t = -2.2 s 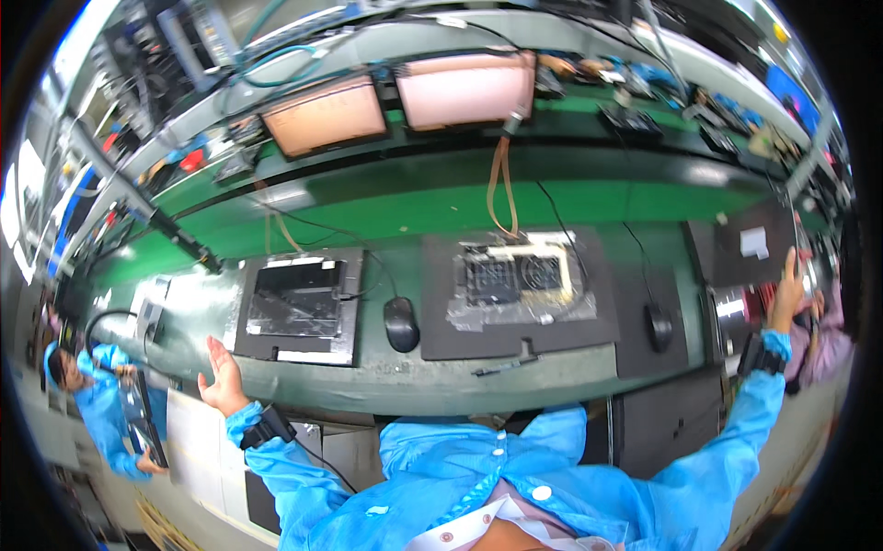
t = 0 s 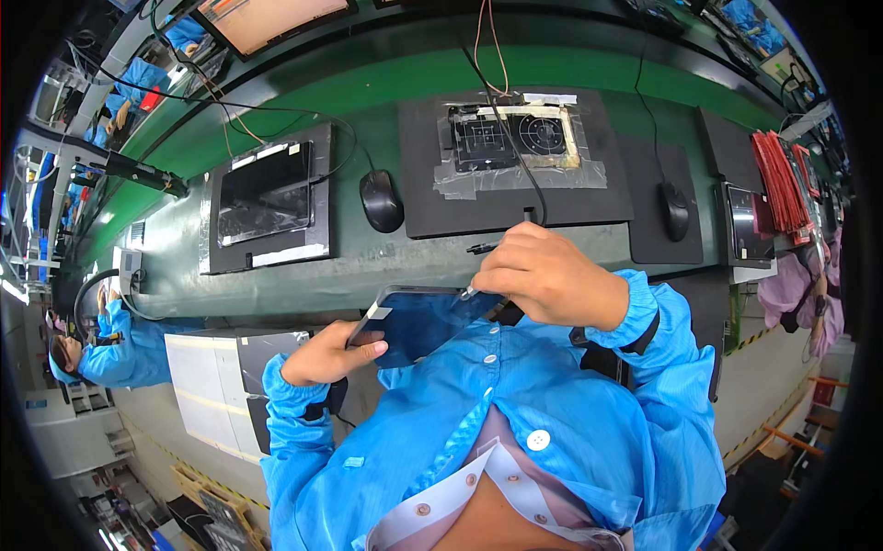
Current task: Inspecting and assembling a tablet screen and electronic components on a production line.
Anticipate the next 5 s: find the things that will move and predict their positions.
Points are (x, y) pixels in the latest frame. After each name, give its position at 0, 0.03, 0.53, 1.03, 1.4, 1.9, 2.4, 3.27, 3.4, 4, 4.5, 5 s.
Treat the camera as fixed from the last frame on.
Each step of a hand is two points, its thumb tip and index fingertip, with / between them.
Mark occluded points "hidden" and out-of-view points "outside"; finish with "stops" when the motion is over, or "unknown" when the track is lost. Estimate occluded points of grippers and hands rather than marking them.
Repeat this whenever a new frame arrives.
tablet in protective film: (421, 325) (421, 325) (425, 324) (434, 322) (439, 294) (520, 182) (530, 152) stops
black USB cable: (517, 152) (518, 153) (519, 147) (515, 136) (531, 133) (623, 101) stops
left hand: (384, 345)/(382, 337) (385, 346)/(381, 339) (392, 344)/(388, 345) (401, 342)/(402, 337) (400, 311)/(404, 298) (420, 208)/(404, 184) (488, 227)/(467, 176) (479, 238)/(463, 197) (468, 255)/(458, 222) (426, 262)/(430, 248) (424, 257)/(424, 245) (391, 251)/(388, 233)
right hand: (507, 292)/(482, 287) (508, 289)/(483, 286) (505, 284)/(480, 283) (505, 292)/(485, 286) (524, 281)/(520, 231) (600, 196)/(588, 190) (596, 178)/(591, 178) (584, 207)/(601, 177) (585, 207)/(603, 179) (683, 240)/(711, 224) (824, 240)/(827, 248) (528, 198)/(531, 203)

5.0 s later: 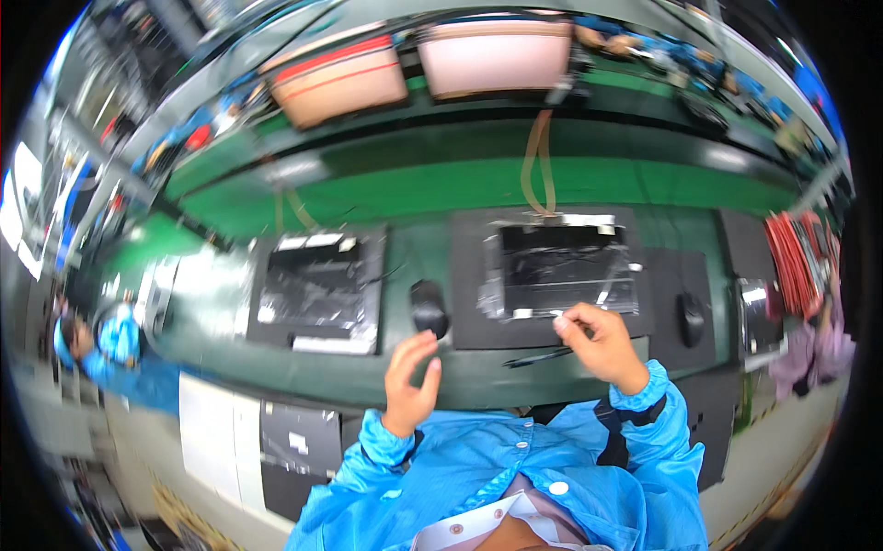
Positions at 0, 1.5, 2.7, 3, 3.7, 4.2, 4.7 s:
tablet in protective film: (312, 285) (325, 333) (686, 395) (695, 399) stops
tablet in protective film: (760, 315) (760, 315) (760, 315) (756, 311) (771, 293) (653, 331) (293, 388)
left hand: (429, 359)/(428, 343) (320, 386)/(331, 353) (539, 394)/(545, 388) (549, 402)/(556, 392) (557, 424)/(564, 415) (602, 428)/(603, 370) (328, 414)/(323, 384)
right hand: (560, 322)/(561, 324) (684, 292)/(669, 260) (696, 409)/(703, 414) (735, 349)/(758, 344) (769, 321)/(776, 314) (742, 343)/(742, 326) (380, 428)/(366, 392)

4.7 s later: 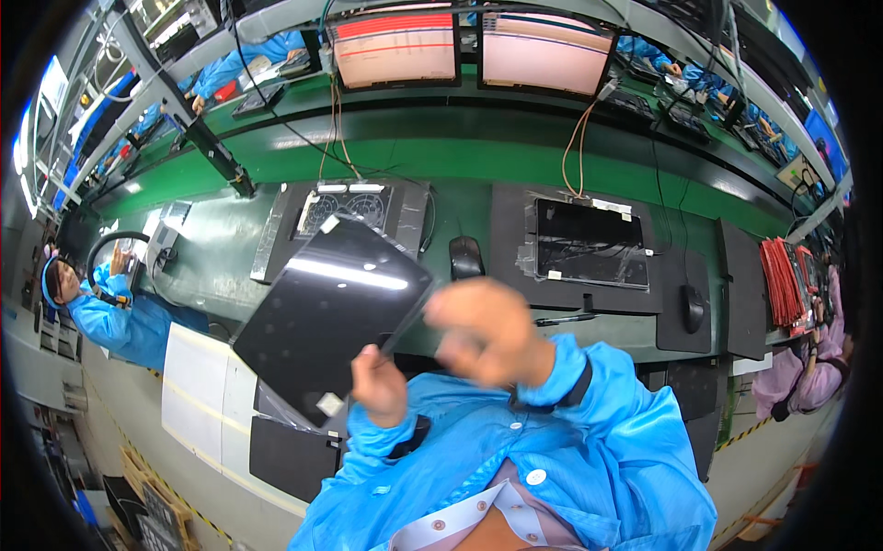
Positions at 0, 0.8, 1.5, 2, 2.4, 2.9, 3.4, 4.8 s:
tablet in protective film: (334, 317) (302, 343) (301, 359) (293, 352) (298, 348) (302, 350) (314, 327) (349, 237)
black USB cable: (379, 171) (379, 171) (371, 186) (366, 196) (348, 233) (357, 231) (377, 207) (404, 169)
left hand: (360, 353)/(358, 322) (306, 397)/(298, 359) (314, 401)/(311, 365) (292, 389)/(287, 364) (296, 385)/(289, 357) (299, 385)/(291, 358) (306, 351)/(311, 327) (320, 279)/(299, 242)
right hand: (433, 358)/(429, 314) (435, 261)/(445, 230) (428, 226)/(433, 195) (406, 272)/(400, 259) (367, 318)/(358, 305) (375, 333)/(366, 321) (394, 316)/(384, 299) (395, 284)/(390, 261)

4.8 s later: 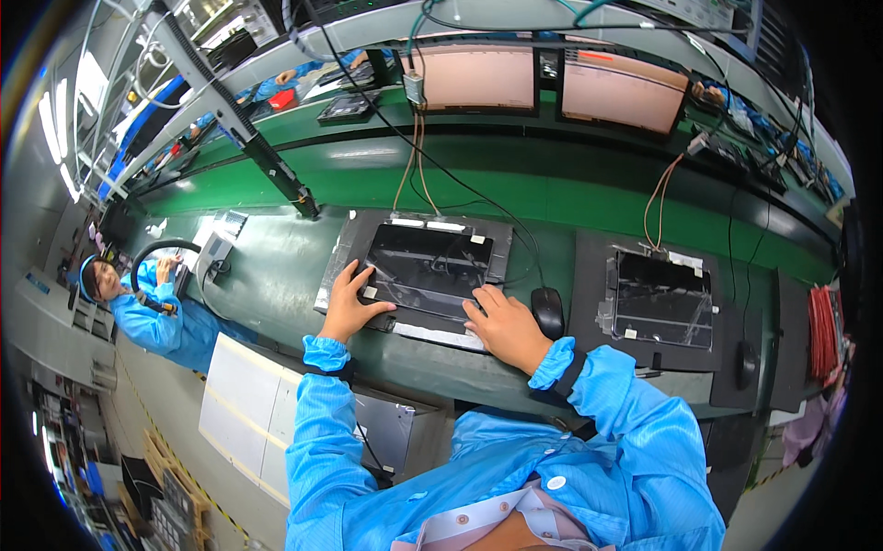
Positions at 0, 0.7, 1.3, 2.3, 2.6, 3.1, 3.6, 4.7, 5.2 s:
left hand: (391, 309)/(371, 268) (396, 322)/(390, 309) (580, 393)/(576, 394) (557, 372)/(549, 375) (560, 374)/(553, 378) (583, 391)/(576, 394) (589, 388)/(583, 390) (570, 380)/(553, 389) (564, 379)/(550, 387)
right hand: (473, 326)/(472, 303) (490, 395)/(490, 367) (695, 390)/(692, 408) (681, 390)/(681, 402) (682, 393)/(685, 399) (690, 402)/(691, 405) (689, 396)/(691, 399) (684, 397)/(686, 400) (700, 393)/(701, 395)

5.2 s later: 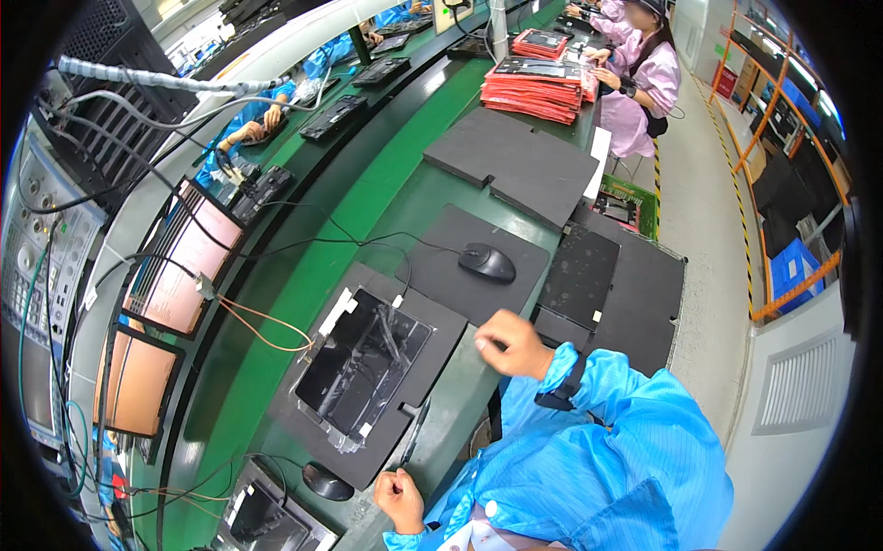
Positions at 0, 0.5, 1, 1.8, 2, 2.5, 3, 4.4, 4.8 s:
tablet in protective film: (579, 277) (579, 277) (579, 277) (579, 277) (579, 277) (582, 280) (582, 277) (550, 356) (550, 356)
notched black foam pad: (513, 164) (520, 161) (656, 224) (658, 307) stops
left hand: (400, 472)/(401, 489) (396, 467)/(397, 481) (395, 463)/(396, 482) (401, 460)/(401, 479) (401, 460)/(401, 479) (393, 460)/(396, 482) (410, 455)/(409, 474) (414, 459)/(414, 476) (424, 417)/(390, 395)
right hand: (482, 341)/(485, 341) (566, 194)/(557, 203) (693, 270)/(677, 268) (621, 349)/(609, 364) (616, 323)/(608, 341) (595, 280)/(602, 299) (607, 268)/(613, 285) (622, 264)/(629, 248) (414, 300)/(397, 291)

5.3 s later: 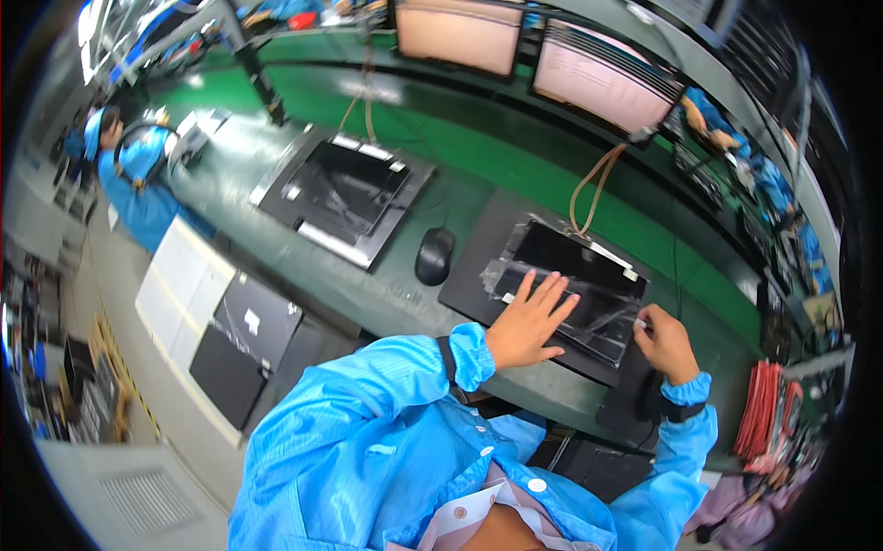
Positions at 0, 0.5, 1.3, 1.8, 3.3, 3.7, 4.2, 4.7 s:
tablet in protective film: (573, 293) (566, 294) (409, 296) (427, 297) (223, 373) (195, 346) (174, 307) hidden
black pen: hidden hidden (514, 402) (463, 381) (494, 368) (478, 373) (489, 346) (489, 346)
black USB cable: (677, 282) (659, 286) (622, 293) stops
gray film-wrapped tablet with white label: (258, 318) (258, 318) (258, 318) (258, 318) (262, 316) (230, 300) (200, 266) hidden
left hand: (559, 346)/(577, 296) (531, 311)/(555, 282) (391, 308)/(404, 296) (415, 312)/(428, 303) (294, 372)/(267, 342) (245, 352)/(230, 321) (216, 300)/(203, 277) (454, 368)/(470, 359)
right hand: (638, 333)/(644, 325) (666, 319)/(682, 293) (505, 378)/(511, 372) (442, 351)/(439, 338) (487, 347)/(489, 333) (476, 355)/(477, 339) (495, 366)/(524, 354) (632, 409)/(650, 397)

